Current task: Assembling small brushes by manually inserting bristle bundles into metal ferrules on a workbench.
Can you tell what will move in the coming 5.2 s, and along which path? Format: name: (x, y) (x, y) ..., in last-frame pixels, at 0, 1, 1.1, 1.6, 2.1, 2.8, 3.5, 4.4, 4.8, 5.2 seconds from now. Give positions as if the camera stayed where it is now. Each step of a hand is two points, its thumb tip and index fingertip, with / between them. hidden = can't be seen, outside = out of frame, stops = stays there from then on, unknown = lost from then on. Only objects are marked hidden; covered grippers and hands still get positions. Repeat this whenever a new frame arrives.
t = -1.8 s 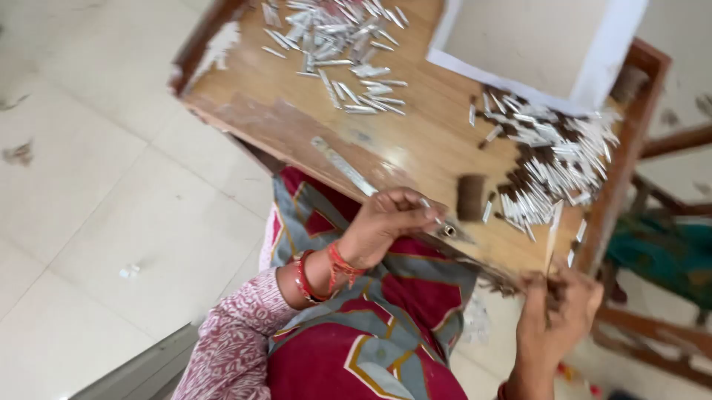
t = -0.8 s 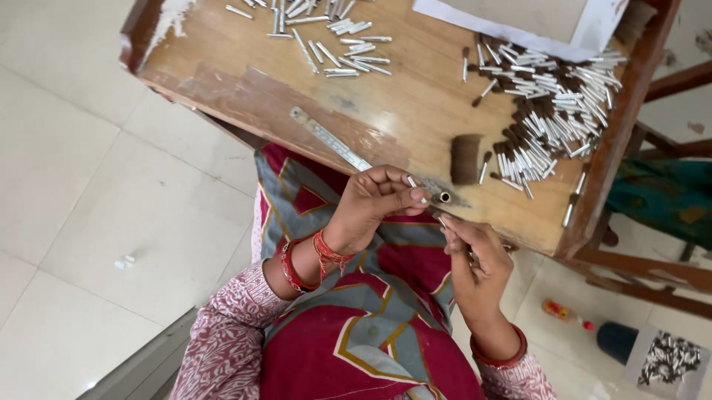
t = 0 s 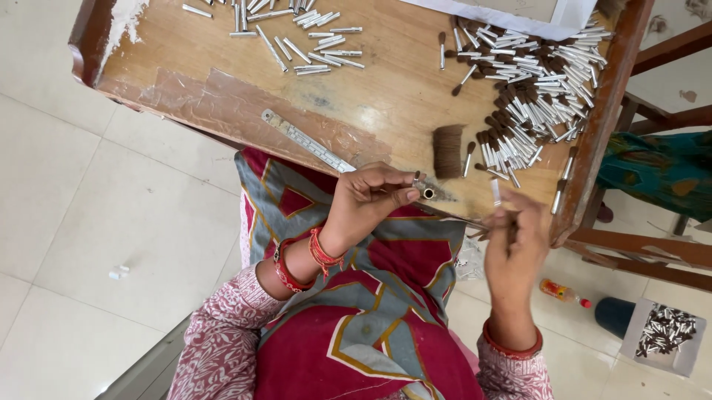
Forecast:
small brush head with silver ferrule: (415, 180) (433, 212) (434, 212) (423, 214) (380, 197) (376, 190) (519, 165) hidden hidden hidden
thin wooden stick: (496, 198) (552, 187) stops
left hand: (411, 194)/(413, 181) (428, 225)/(428, 213) (428, 225)/(429, 213) (405, 239)/(409, 224) (326, 185)/(336, 162) (326, 189)/(341, 167) (447, 157)/(446, 132) (447, 184)/(482, 137) (452, 191)/(478, 143) (456, 170)/(482, 129)
right hand: (500, 218)/(503, 194) (443, 214)/(445, 207) (445, 214)/(446, 208) (425, 228)/(425, 223) (387, 207)/(388, 196) (384, 201)/(380, 188) (516, 170)/(526, 159) (454, 208)/(458, 200) (456, 208)/(460, 203) (457, 211)/(454, 201)

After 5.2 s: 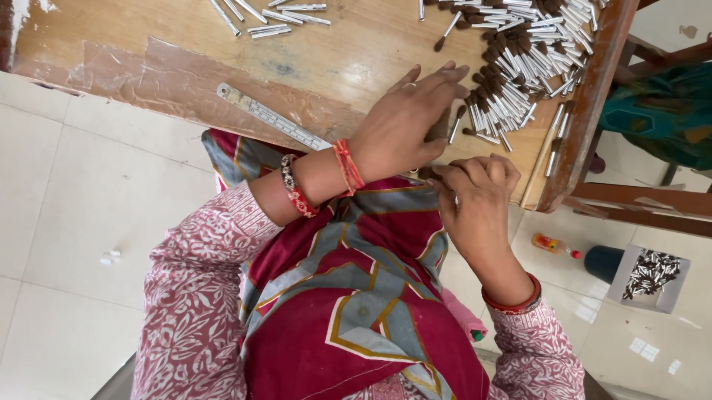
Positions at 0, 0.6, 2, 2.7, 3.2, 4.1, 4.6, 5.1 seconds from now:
left hand: (436, 141)/(462, 93) (393, 188)/(389, 170) (404, 177)/(409, 159) (403, 184)/(415, 166) (401, 194)/(406, 143) (247, 32)/(248, 33) (257, 38)/(249, 26) (268, 59)/(270, 33)
right hand: (440, 186)/(437, 175) (431, 189)/(431, 182) (438, 180)/(437, 172) (419, 187)/(428, 159) (412, 202)/(419, 171) (407, 181)/(416, 166) (405, 178)/(413, 167) (404, 174)/(410, 163)

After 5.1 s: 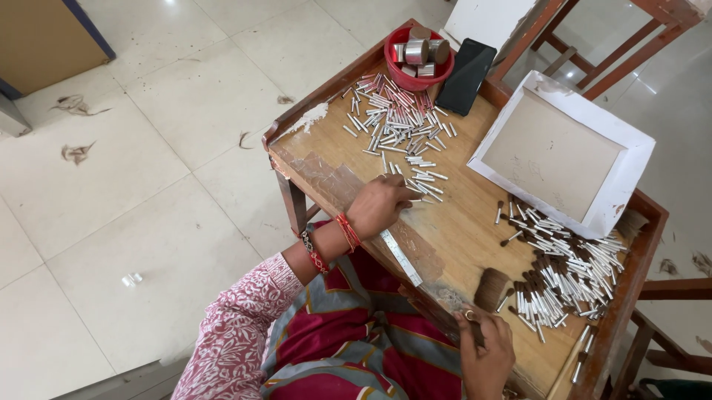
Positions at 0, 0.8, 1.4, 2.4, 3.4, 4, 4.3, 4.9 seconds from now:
tuft of brown bristles: hidden hidden hidden (475, 309) (464, 319) (464, 328) (464, 328) (451, 332)
left hand: (408, 206)/(418, 196) (453, 304)/(459, 282) (470, 326)/(468, 304) (461, 320)/(463, 308) (455, 314)/(465, 334) (457, 324)/(459, 333) (446, 319)/(450, 324) (443, 332)/(444, 335)
right hand: (459, 316)/(465, 311) (466, 319)/(474, 308) (474, 325)/(482, 311) (474, 317)/(478, 307) (478, 330)/(479, 322) (472, 334)/(475, 327) (478, 345)/(474, 337) (449, 344)/(455, 328)

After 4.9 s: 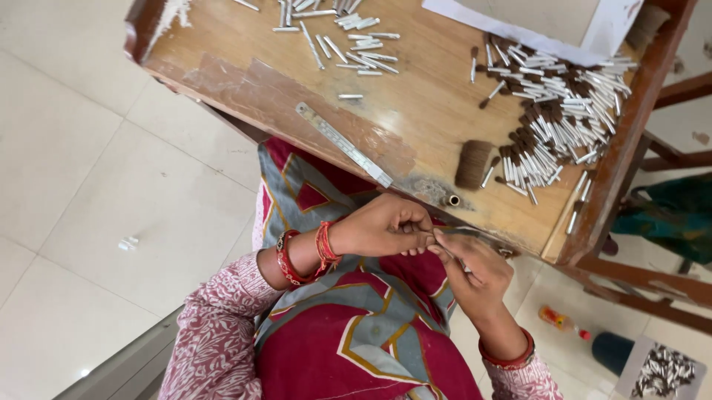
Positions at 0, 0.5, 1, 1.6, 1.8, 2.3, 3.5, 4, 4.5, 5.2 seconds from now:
tuft of brown bristles: (434, 237) hidden hidden (450, 234) (450, 234) (451, 238) (451, 232) (449, 229) hidden hidden
silver metal ferrule: (350, 97) (350, 97) (376, 105) (441, 226) (441, 227) (443, 232) (443, 228) (438, 224) (441, 232) (441, 230)
left hand: (424, 240)/(426, 241) (387, 143)/(381, 140) (365, 115)/(372, 97) (432, 215)/(434, 214) (431, 216)/(433, 215) (433, 219)/(435, 220) (432, 221)/(434, 217) (428, 221)/(429, 209) (428, 222)/(430, 220) (426, 225)/(430, 220)
right hand: (434, 249)/(438, 232) (454, 246)/(454, 237) (451, 242)/(452, 233) (457, 239)/(461, 231) (457, 239)/(461, 230) (455, 238)/(459, 229) (451, 240)/(456, 218) (452, 246)/(462, 221) (453, 244)/(457, 227) (427, 256)/(453, 224)

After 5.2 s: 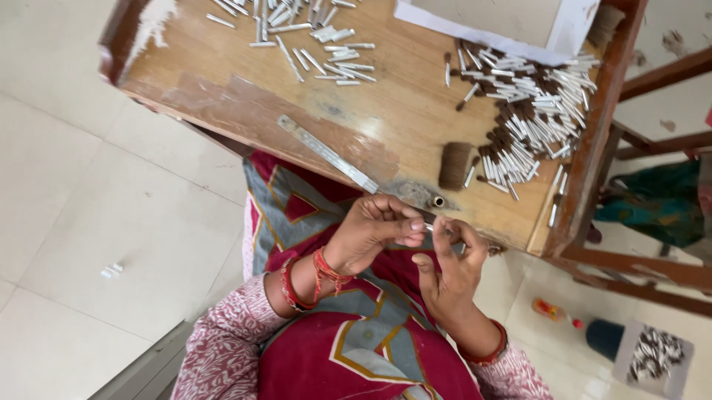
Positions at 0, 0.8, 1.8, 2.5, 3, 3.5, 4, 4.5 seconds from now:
thin wooden stick: (545, 206) (545, 206) (481, 214) (436, 222) (550, 225) (554, 213) stops
tuft of brown bristles: hidden hidden hidden (410, 183) (438, 198) (440, 227) (443, 233) (445, 222)
silver metal ferrule: (427, 227) (423, 215) (406, 186) (420, 198) (431, 204) (434, 231) stops
left hand: (412, 223)/(417, 218) (412, 220)/(418, 210) (401, 185)/(407, 179) (417, 199)/(415, 194) (424, 214)/(429, 201) (433, 241)/(435, 231) (432, 248)/(435, 238) (425, 253)/(427, 234)
right hand: (416, 253)/(438, 220) (433, 230)/(437, 221) (498, 245)/(498, 222) (448, 244)/(444, 223) (544, 240)/(562, 212) (444, 237)/(446, 226) (448, 236)/(451, 231) (437, 243)/(437, 239)

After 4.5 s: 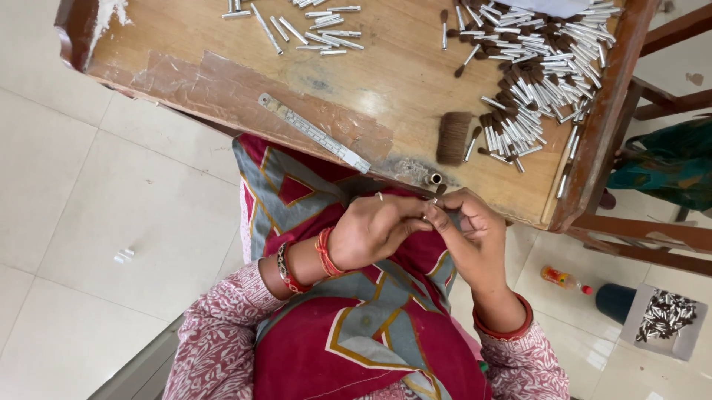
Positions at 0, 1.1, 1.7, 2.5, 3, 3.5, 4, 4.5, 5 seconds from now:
small brass cup mould: (435, 178) (435, 178) (435, 178) (435, 178) (435, 178) (435, 178) (435, 178) (442, 179) (504, 179)
tuft of brown bristles: (441, 190) (365, 178) (364, 178) (407, 195) (415, 201) hidden hidden hidden hidden
silver metal ferrule: (433, 202) (376, 185) (374, 184) (399, 205) (409, 208) (442, 202) hidden hidden hidden
left hand: (420, 225)/(421, 205) (331, 188)/(343, 165) (337, 188)/(344, 166) (398, 216)/(400, 203) (406, 223)/(402, 214) (407, 226)/(407, 211) (351, 165)/(343, 135) (335, 160)/(327, 123) (356, 157)/(347, 124)
right hand: (433, 213)/(433, 209) (383, 195)/(381, 181) (382, 197)/(379, 184) (418, 203)/(415, 192) (419, 197)/(417, 191) (431, 199)/(429, 194) (506, 164)/(519, 137) (446, 187)/(450, 162) (487, 184)/(504, 175)

